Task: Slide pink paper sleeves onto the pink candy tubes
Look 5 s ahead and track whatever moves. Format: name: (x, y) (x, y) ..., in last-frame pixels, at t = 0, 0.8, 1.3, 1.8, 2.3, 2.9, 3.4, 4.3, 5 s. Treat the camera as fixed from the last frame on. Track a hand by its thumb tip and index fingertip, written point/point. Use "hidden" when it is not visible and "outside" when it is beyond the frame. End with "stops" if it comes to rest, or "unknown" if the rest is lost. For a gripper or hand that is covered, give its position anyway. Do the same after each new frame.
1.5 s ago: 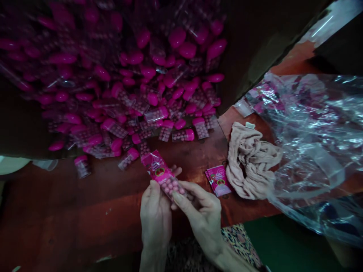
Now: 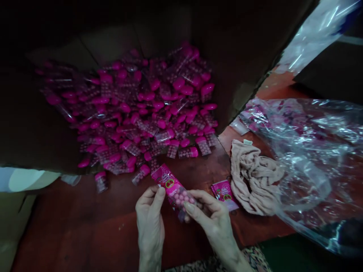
clear tube of pink candies: (181, 198) (197, 212) (195, 216) (195, 218) (190, 216) (197, 219) (196, 217) (204, 224) (201, 230)
pink printed sleeve: (167, 180) (180, 190) (174, 201) (175, 196) (172, 195) (186, 196) (185, 192) (207, 217) (201, 202)
left hand: (164, 187)/(162, 189) (174, 200)/(174, 202) (177, 209)/(173, 210) (185, 212)/(184, 208) (181, 215)/(180, 206) (195, 213)/(204, 212) (187, 213)/(190, 205) (207, 226)/(209, 215) (196, 216)/(202, 217)
right hand: (185, 203)/(185, 196) (205, 223)/(199, 212) (202, 223)/(197, 215) (199, 225)/(195, 217) (194, 228)/(190, 216) (201, 227)/(186, 223) (201, 220)/(190, 216) (218, 198)/(221, 208) (219, 181)/(217, 189)

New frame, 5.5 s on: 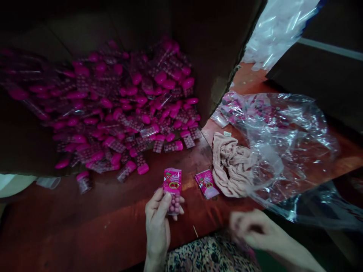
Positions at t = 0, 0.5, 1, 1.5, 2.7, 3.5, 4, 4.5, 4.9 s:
clear tube of pink candies: (174, 202) (183, 201) (188, 213) (181, 209) (170, 202) (178, 194) (189, 207) (190, 207) (184, 204)
pink printed sleeve: (172, 181) (175, 178) (176, 199) (169, 198) (165, 194) (177, 176) (186, 186) (187, 185) (180, 188)
left hand: (170, 192)/(174, 195) (178, 189)/(182, 191) (174, 186)/(179, 184) (162, 185)/(166, 188) (158, 180)/(163, 185) (179, 188)/(180, 182) (186, 194)/(192, 190) (187, 195)/(192, 189) (184, 192)/(186, 192)

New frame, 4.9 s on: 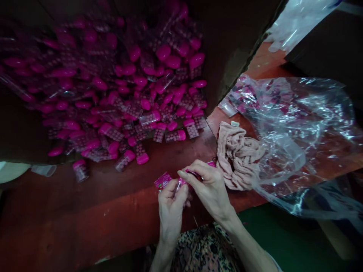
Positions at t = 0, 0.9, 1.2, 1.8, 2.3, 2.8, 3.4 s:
clear tube of pink candies: (186, 196) (183, 193) (182, 192) (180, 195) (178, 176) (170, 175) (168, 186)
pink printed sleeve: (183, 180) (184, 169) (182, 171) (199, 164) (183, 158) (185, 162) (189, 158)
pink tube cap: hidden hidden hidden (200, 172) (182, 163) (184, 167) (186, 165)
left hand: (186, 184)/(189, 184) (180, 178)/(186, 184) (180, 179)/(186, 184) (180, 184)/(183, 175) (175, 166)/(178, 164) (177, 171)/(173, 167) (170, 174)/(171, 173)
right hand: (181, 172)/(181, 177) (184, 166)/(186, 164) (187, 164)/(185, 172) (200, 151)/(200, 167) (189, 150)/(187, 160) (192, 158)/(190, 163) (195, 157)/(192, 163)

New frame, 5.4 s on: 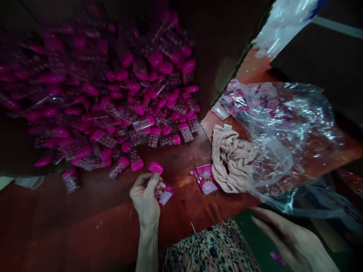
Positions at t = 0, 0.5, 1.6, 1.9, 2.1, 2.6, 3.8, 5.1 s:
clear tube of pink candies: (157, 187) (159, 182) (148, 190) (161, 191) (164, 193) (170, 193) (175, 207) (173, 207)
pink tube cap: (155, 168) (179, 173) (175, 178) (178, 175) (168, 185) (173, 186) (179, 196) (177, 195)
left hand: (156, 173)/(153, 178) (168, 178)/(158, 167) (156, 192)/(151, 183) (171, 196)/(167, 185) (173, 198)/(172, 193) (181, 196)/(179, 195) (173, 203)/(175, 178) (183, 205)/(168, 172)
right hand: (263, 226)/(253, 210) (190, 173)/(187, 176) (176, 180)/(173, 176) (177, 181)/(176, 172) (171, 188)/(163, 179) (178, 188)/(168, 180) (175, 216)/(176, 181) (178, 215)/(174, 182)

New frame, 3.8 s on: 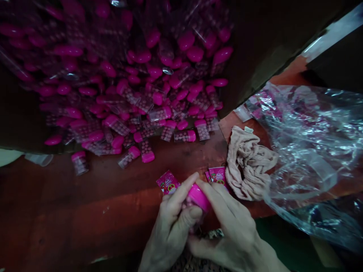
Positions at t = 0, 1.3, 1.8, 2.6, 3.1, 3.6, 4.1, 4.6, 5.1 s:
clear tube of pink candies: (192, 207) (186, 205) (183, 199) (193, 179) (192, 183) stops
pink tube cap: (199, 197) (193, 194) (188, 189) (193, 172) stops
pink printed sleeve: (168, 184) (168, 184) (168, 184) (167, 193) (163, 213) (156, 247) (137, 233) (119, 225) (118, 210)
pink-capped candy tube: (146, 152) (146, 152) (146, 152) (146, 152) (146, 152) (146, 152) (146, 152) (146, 152) (150, 184)
left hand: (195, 204)/(192, 177) (199, 206)/(182, 169) (191, 198)/(174, 170) (163, 190)/(158, 181) (166, 202)/(166, 204) (160, 230)/(156, 221) (141, 218)/(138, 210) (122, 210)/(121, 208) (121, 198)/(113, 201)
right hand: (193, 217)/(201, 182) (192, 215)/(192, 181) (188, 206)/(188, 176) (177, 189)/(172, 191) (168, 211)/(168, 208) (164, 244)/(169, 254) (172, 226)/(174, 234) (144, 195)/(145, 195) (159, 186)/(150, 173)

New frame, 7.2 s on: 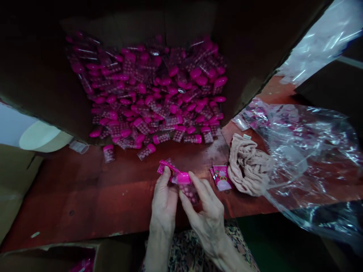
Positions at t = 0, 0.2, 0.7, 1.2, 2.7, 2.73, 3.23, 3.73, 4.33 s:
pink printed sleeve: (168, 171) (169, 170) (172, 165) (180, 165) (186, 168) (186, 169) (176, 176) (176, 177) (173, 176)
left hand: (168, 167)/(172, 167) (169, 165)/(170, 167) (182, 169)/(180, 167) (187, 170)/(189, 172) (186, 178)/(200, 179) (186, 178)/(200, 180) (180, 179)/(188, 175) (180, 181)/(188, 178) (181, 184)/(188, 179)
right hand: (187, 191)/(188, 172) (186, 192)/(184, 173) (184, 189)/(183, 181) (187, 190)/(183, 181) (185, 199)/(185, 194) (186, 198)/(185, 195) (187, 196)/(185, 209) (187, 198)/(184, 209) (180, 194)/(181, 206)

